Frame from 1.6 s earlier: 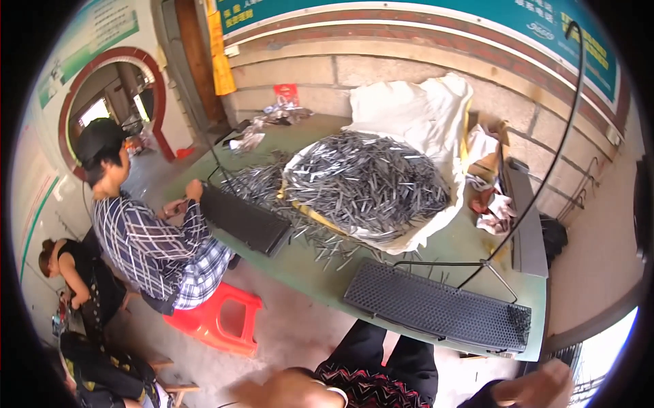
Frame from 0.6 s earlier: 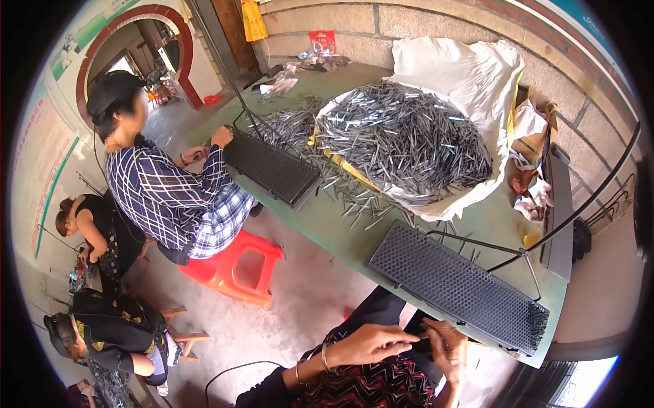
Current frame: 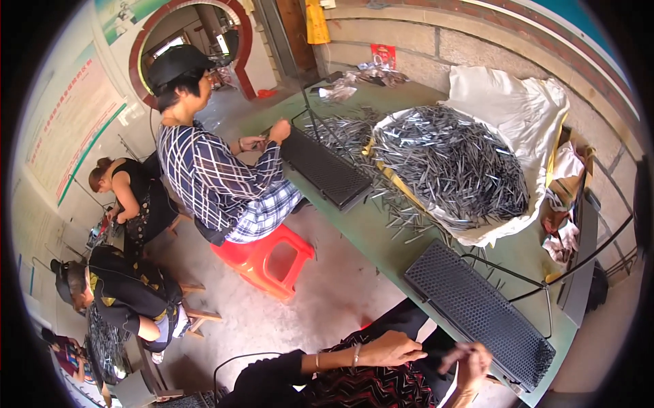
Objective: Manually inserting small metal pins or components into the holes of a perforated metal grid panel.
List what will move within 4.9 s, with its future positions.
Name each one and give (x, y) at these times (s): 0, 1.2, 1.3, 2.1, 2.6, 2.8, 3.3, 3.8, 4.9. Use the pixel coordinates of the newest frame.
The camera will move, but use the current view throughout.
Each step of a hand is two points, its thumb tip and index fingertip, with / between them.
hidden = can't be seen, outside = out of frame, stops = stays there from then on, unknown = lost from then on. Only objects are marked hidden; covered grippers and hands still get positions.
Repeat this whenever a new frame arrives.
left hand: (421, 359)/(417, 355) (400, 348)/(397, 348) (391, 345)/(392, 344) (311, 323)/(322, 321) (342, 326)/(347, 323) (346, 327)/(350, 324) (349, 327)/(353, 327) (345, 329)/(351, 330) (255, 367)/(258, 370)
right hand: (469, 354)/(457, 345) (396, 328)/(390, 323) (388, 328)/(383, 320) (359, 265)/(355, 251) (350, 310)/(340, 309) (347, 314)/(338, 311) (345, 318)/(336, 313) (345, 319)/(334, 316) (317, 341)/(292, 333)

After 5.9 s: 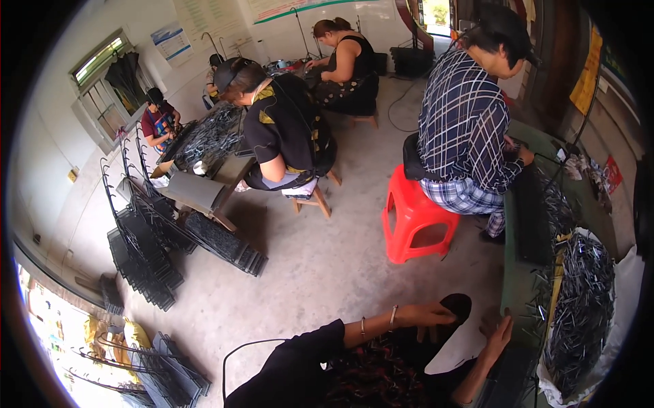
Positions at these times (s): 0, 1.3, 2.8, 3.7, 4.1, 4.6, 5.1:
left hand: (454, 319)/(453, 320) (509, 269)/(507, 230) (441, 271)/(438, 268) (396, 230)/(383, 221) (401, 239)/(393, 234) (409, 263)/(410, 260) (470, 300)/(476, 302)
right hand: (509, 317)/(505, 308) (531, 257)/(528, 251) (515, 291)/(522, 281) (548, 268)/(549, 263) (529, 277)/(532, 269) (488, 306)/(496, 297) (488, 336)/(502, 329)

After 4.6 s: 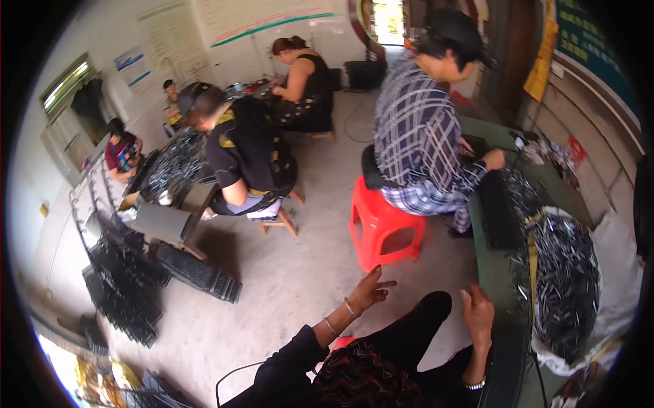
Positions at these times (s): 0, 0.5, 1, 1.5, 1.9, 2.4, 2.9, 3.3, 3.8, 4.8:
bundle of thin metal pins: hidden hidden hidden hidden hidden hidden hidden hidden (537, 263) (551, 293)
left hand: (377, 267)/(379, 264) (445, 291)/(451, 293) (529, 302)/(534, 273) (537, 289)/(532, 263) (532, 288)/(536, 260) (541, 298)/(541, 268) (514, 278)/(534, 263) (523, 271)/(534, 267) (527, 276)/(535, 268) (551, 283)/(550, 286)
right hand: (463, 293)/(470, 284) (471, 321)/(483, 312) (477, 355)/(486, 350) (478, 361)/(484, 355) (487, 356)/(492, 349) (487, 353)/(492, 346) (489, 353)/(494, 346) (495, 351)/(498, 345) (495, 355)/(499, 348) (564, 296)/(566, 295)

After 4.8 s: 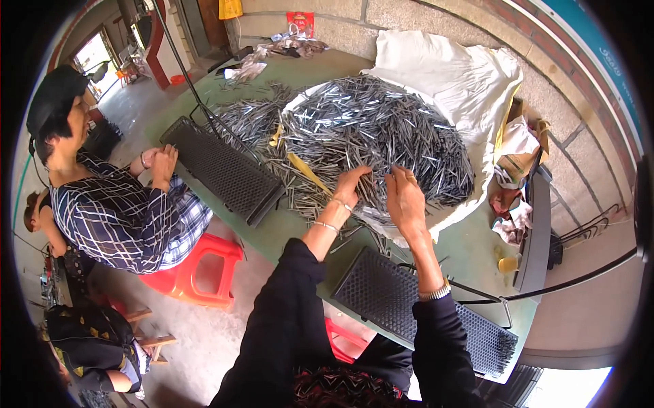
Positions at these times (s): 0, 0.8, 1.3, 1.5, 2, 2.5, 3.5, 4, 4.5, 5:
bundle of thin metal pins: (374, 180) (374, 195) (374, 200) (374, 200) (355, 207) (359, 215) (333, 197) (276, 189) (313, 214) (311, 226)
left hand: (367, 165)/(369, 168) (371, 175)/(378, 175) (375, 176)/(375, 176) (377, 180)/(376, 179) (361, 204)/(357, 196) (367, 219)/(361, 211) (335, 176)/(339, 178) (294, 180)/(295, 183) (326, 213)/(319, 206) (324, 225)/(315, 215)
right hand: (390, 176)/(394, 169) (379, 193)/(381, 182) (379, 199)/(384, 180) (378, 201)/(384, 181) (339, 201)/(369, 174) (363, 190)/(358, 194) (358, 218)/(354, 213) (321, 267)/(306, 247) (318, 214)/(321, 198) (307, 219)/(309, 217)

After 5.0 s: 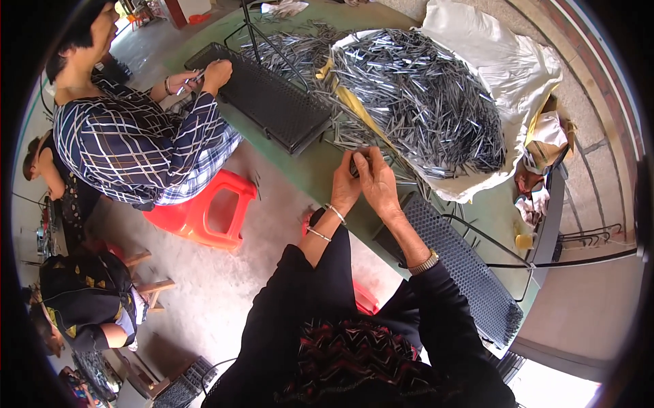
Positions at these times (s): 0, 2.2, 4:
bundle of thin metal pins: (358, 163) (440, 285) (445, 326)
left hand: (369, 165)/(360, 154) (450, 292)/(450, 289) (446, 331)/(445, 328)
right hand: (359, 154)/(358, 153) (544, 349)/(545, 347) (527, 263)/(525, 262)

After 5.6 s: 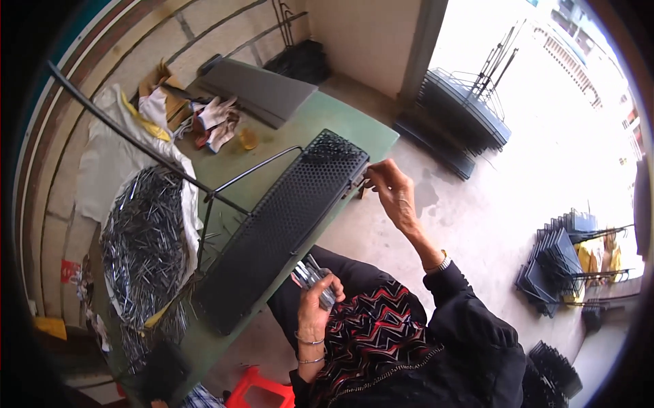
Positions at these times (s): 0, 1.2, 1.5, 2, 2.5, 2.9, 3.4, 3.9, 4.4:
bundle of thin metal pins: (316, 280) (322, 278) (319, 272) (315, 262) (307, 243) (306, 243) (309, 242) (314, 242) (317, 243)
left hand: (330, 277)/(330, 273) (337, 271)/(338, 271) (334, 265)/(336, 265) (327, 253)/(330, 253) (318, 231)/(321, 229) (317, 232)/(321, 228) (320, 232)/(323, 231) (322, 231)/(326, 227) (326, 231)/(329, 230)
right hand: (375, 172)/(375, 169) (347, 141)/(347, 142) (318, 144)/(319, 141) (308, 155)/(310, 149) (319, 224)/(323, 222) (314, 216)/(320, 218) (317, 218)/(320, 218) (327, 143)/(329, 141) (322, 146)/(325, 144)

